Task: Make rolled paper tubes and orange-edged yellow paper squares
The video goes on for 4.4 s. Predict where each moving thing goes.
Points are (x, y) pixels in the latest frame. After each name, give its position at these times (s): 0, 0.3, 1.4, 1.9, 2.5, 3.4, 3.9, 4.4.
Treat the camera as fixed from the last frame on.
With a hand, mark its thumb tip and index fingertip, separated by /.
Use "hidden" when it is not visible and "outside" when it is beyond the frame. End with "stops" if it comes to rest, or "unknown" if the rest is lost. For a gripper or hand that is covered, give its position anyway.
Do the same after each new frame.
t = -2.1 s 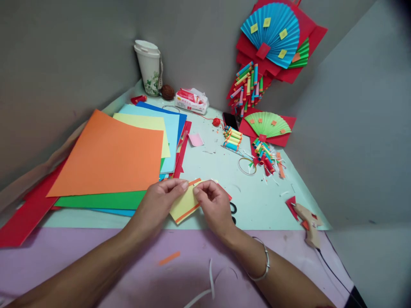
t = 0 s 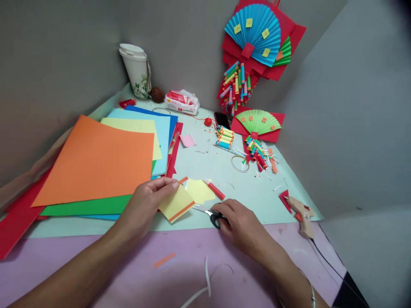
orange-edged yellow paper square: (177, 202) (176, 202) (183, 209) (184, 210) (185, 218) stops
black-handled scissors: (211, 214) (216, 206) (207, 212) (206, 212) (214, 203) (210, 205) (226, 190) (222, 187)
small orange paper offcut: hidden hidden (191, 185) (192, 185) (195, 187) (180, 192) (174, 187) (168, 183)
left hand: (181, 182)/(180, 188) (179, 181)/(180, 187) (188, 188)/(187, 195) (188, 189)/(188, 196) (194, 197)/(193, 194) (185, 189)/(179, 200) unknown
right hand: (226, 218)/(212, 211) (227, 218)/(218, 206) (215, 227)/(206, 210) (212, 227)/(204, 211) (222, 217)/(216, 196) (216, 217)/(212, 201) (229, 202)/(225, 186) (228, 205)/(223, 187)

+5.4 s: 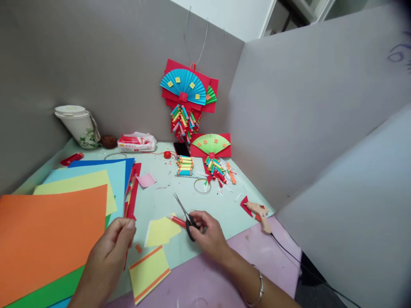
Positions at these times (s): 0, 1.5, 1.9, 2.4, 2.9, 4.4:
orange-edged yellow paper square: (150, 274) (167, 198) stops
black-handled scissors: (187, 217) (201, 209) (198, 210) (200, 210) (198, 210) (196, 211)
stack of plain yellow paper squares: (162, 231) (162, 231) (162, 231) (162, 231) (162, 231) (164, 214)
right hand: (192, 230)/(189, 215) (203, 217)/(203, 207) (202, 220)/(201, 208) (208, 217)/(206, 207) (206, 217)/(202, 209) (176, 218)/(173, 224)

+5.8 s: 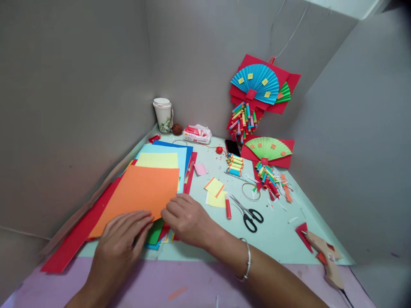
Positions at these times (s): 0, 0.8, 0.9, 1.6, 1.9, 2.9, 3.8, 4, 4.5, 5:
large orange paper sheet: (143, 198) (199, 202) (200, 203) (203, 201) (201, 202) (210, 206) stops
left hand: (150, 226)/(155, 218) (209, 236)/(212, 241) (211, 236)/(214, 238) (192, 211)/(184, 227) (217, 260)/(201, 287) (222, 239)/(220, 245) stops
right hand: (169, 216)/(168, 220) (228, 241)/(221, 241) (229, 239)/(223, 240) (231, 235)/(227, 237) (231, 234)/(227, 236) (235, 242)/(234, 246) (236, 245)/(237, 248) stops

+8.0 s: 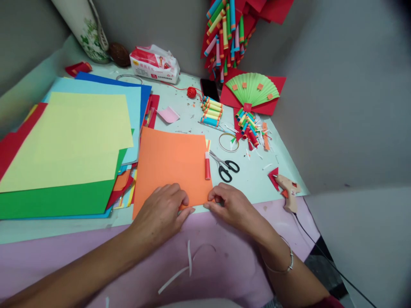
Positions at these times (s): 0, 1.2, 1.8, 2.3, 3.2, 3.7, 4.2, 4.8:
left hand: (189, 205)/(184, 208) (189, 200)/(185, 208) (189, 200)/(185, 207) (188, 200)/(184, 208) (186, 200)/(182, 208) (186, 201)/(180, 208) (178, 205)/(177, 211) (175, 203)/(172, 211)

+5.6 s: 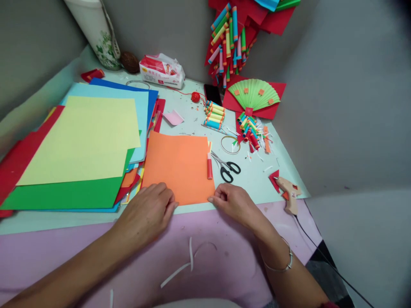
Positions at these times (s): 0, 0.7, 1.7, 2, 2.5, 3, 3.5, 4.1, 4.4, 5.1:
left hand: (174, 200)/(170, 208) (169, 201)/(163, 208) (159, 203)/(155, 211) (157, 203)/(153, 212) (150, 204)/(147, 212) (148, 205)/(144, 211) (142, 207)/(142, 212) (171, 234)/(195, 216) (189, 231)/(200, 216) (195, 230)/(199, 212)
right hand: (213, 198)/(219, 203) (213, 198)/(220, 203) (213, 198)/(220, 203) (213, 198)/(220, 204) (213, 198)/(220, 204) (213, 198)/(220, 204) (216, 197)/(223, 203) (216, 196)/(222, 202) (216, 197)/(222, 202) (208, 207)/(204, 208)

